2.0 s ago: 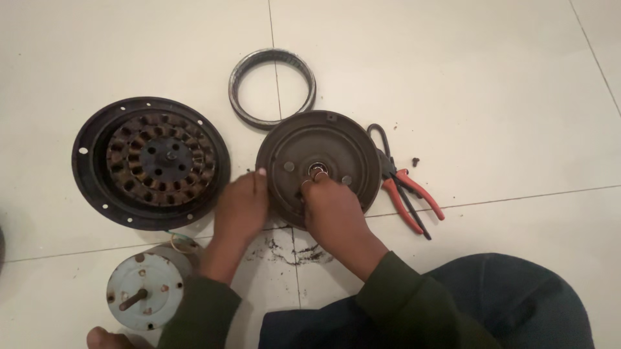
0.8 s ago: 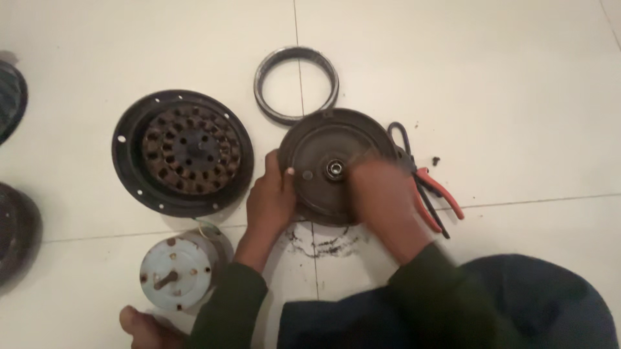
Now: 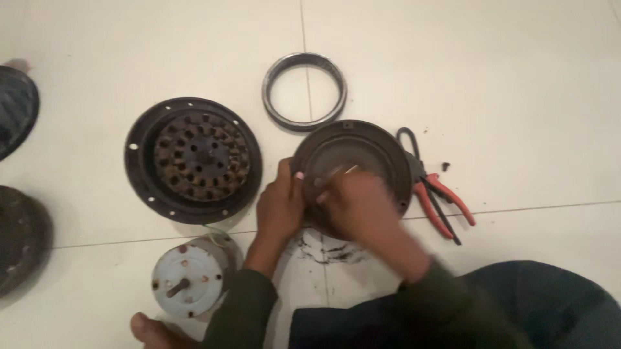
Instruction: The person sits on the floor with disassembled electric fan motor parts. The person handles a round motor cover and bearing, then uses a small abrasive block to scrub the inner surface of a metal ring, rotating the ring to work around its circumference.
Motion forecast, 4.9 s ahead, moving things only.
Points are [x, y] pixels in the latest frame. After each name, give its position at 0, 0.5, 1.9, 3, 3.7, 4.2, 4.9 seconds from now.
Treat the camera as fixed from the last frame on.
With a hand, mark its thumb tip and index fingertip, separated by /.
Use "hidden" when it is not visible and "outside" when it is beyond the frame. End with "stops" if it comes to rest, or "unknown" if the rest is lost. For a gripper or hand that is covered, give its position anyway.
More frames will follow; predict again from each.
round dark motor cover with bearing: [351, 179] [361, 183] [363, 186] [360, 186] [361, 191] [353, 198] [348, 201]
small brown abrasive piece: [323, 188] [337, 181] [337, 176] [322, 190] [320, 196] [304, 207] [328, 183]
left hand: [301, 175]/[296, 163] [308, 176]/[304, 159] [308, 171]/[308, 158] [305, 170]/[305, 153] [307, 171]/[303, 155] [296, 169]/[294, 156] [292, 186]/[290, 175]
right hand: [340, 192]/[336, 186] [338, 184]/[340, 181] [352, 173]/[350, 171] [333, 178]/[330, 167] [340, 194]/[332, 188] [320, 205]/[319, 206] [339, 191]/[334, 188]

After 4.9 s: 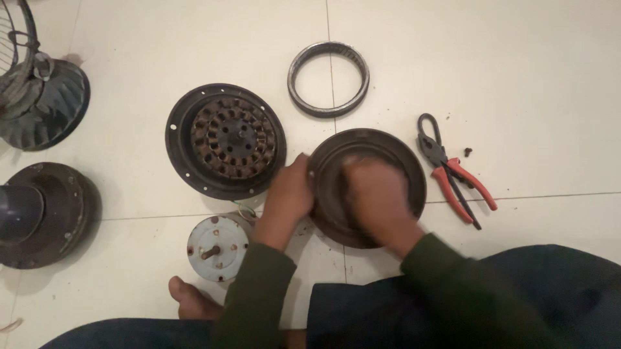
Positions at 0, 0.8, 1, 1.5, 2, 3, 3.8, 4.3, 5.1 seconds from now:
small brown abrasive piece: [347, 170] [375, 153] hidden hidden hidden hidden hidden hidden hidden
left hand: [311, 172]/[310, 161] [316, 152]/[315, 148] [312, 153]/[314, 150] [311, 154]/[313, 154] [313, 155]/[316, 158] [318, 153]/[319, 156] [324, 178]/[313, 176] [319, 162]/[321, 167] [314, 155]/[316, 155]
right hand: [358, 178]/[354, 175] [371, 169]/[365, 165] [336, 211]/[334, 205] [373, 191]/[366, 182] [373, 180]/[364, 162] [369, 170]/[361, 151] [370, 165]/[370, 154] [353, 184]/[350, 176] [358, 182]/[357, 176]

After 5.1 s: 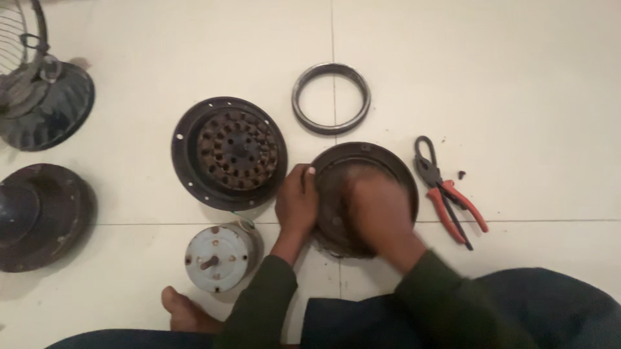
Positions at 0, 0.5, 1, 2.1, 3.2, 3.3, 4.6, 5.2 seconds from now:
round dark motor cover with bearing: [360, 200] [356, 199] [355, 199] [357, 200] [355, 201] [355, 201] [346, 204] [352, 203]
right hand: [352, 197]/[352, 192] [358, 182]/[364, 180] [369, 177]/[368, 176] [347, 190]/[355, 189] [364, 185]/[369, 185] [362, 188]/[364, 185] [357, 203]/[358, 201] [347, 212]/[357, 209]

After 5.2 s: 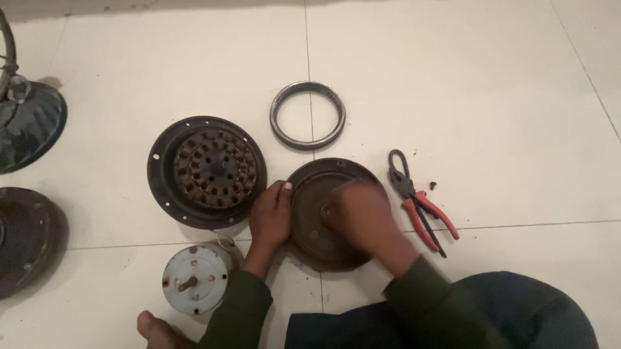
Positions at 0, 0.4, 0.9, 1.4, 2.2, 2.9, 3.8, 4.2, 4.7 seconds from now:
small brown abrasive piece: hidden hidden hidden [332, 193] [317, 216] [316, 208] hidden hidden [319, 234]
right hand: [330, 223]/[339, 220] [340, 209]/[351, 207] [352, 203]/[358, 203] [334, 199]/[336, 191] [324, 216]/[317, 208] [327, 215]/[324, 209] [336, 243]/[327, 233] [348, 237]/[347, 236] [337, 233]/[342, 234]

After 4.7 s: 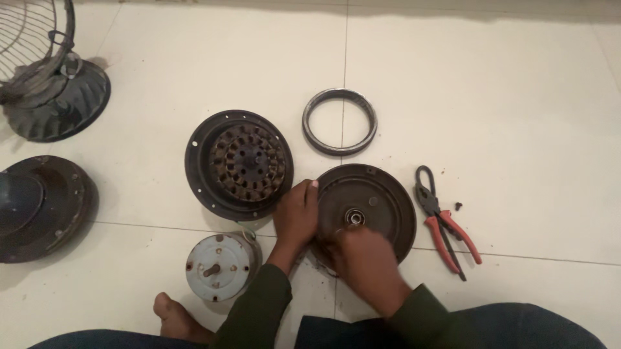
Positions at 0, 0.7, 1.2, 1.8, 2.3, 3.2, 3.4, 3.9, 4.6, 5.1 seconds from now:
small brown abrasive piece: [330, 240] [348, 214] [349, 213] [348, 214] stops
small black coil spring: [257, 159] [252, 160] [266, 155] [193, 140] [222, 145] [215, 187] [229, 188] [465, 232] [539, 266] [483, 225]
left hand: [313, 183]/[315, 189] [259, 173]/[253, 153] [270, 162]/[264, 147] [181, 134]/[188, 137] [208, 137]/[223, 139] [193, 200]/[220, 185] [222, 202]/[231, 178] [455, 238]/[453, 231] [503, 261]/[517, 258] [456, 222]/[483, 218]
right hand: [348, 243]/[353, 244] [347, 220]/[345, 209] [348, 219]/[348, 208] [348, 221]/[347, 208] [348, 223]/[348, 209] [351, 224]/[353, 213] [351, 225]/[351, 213] [354, 224]/[355, 201] [350, 226]/[352, 218] [350, 227]/[351, 215]

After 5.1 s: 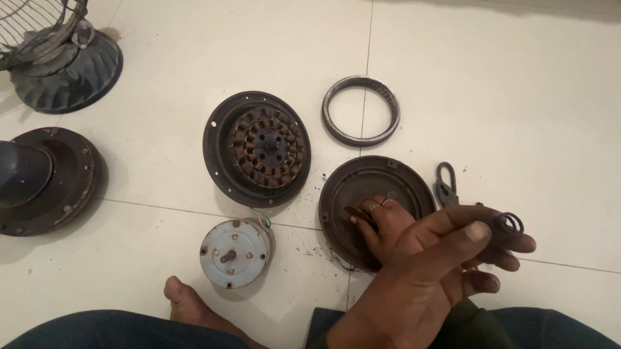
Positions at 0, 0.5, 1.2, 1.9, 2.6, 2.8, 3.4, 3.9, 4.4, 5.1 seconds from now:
small black coil spring: [507, 227] [509, 228] [492, 222] [411, 191] [342, 161] [326, 154] [283, 136] [278, 147] [281, 144] hidden
left hand: [477, 222]/[504, 220] [480, 226]/[497, 217] [468, 219]/[489, 214] [403, 184]/[412, 175] [277, 158]/[275, 144] [272, 152]/[276, 137] [283, 142]/[284, 126] [283, 153]/[280, 135] [283, 153]/[280, 136] [282, 139]/[273, 130]

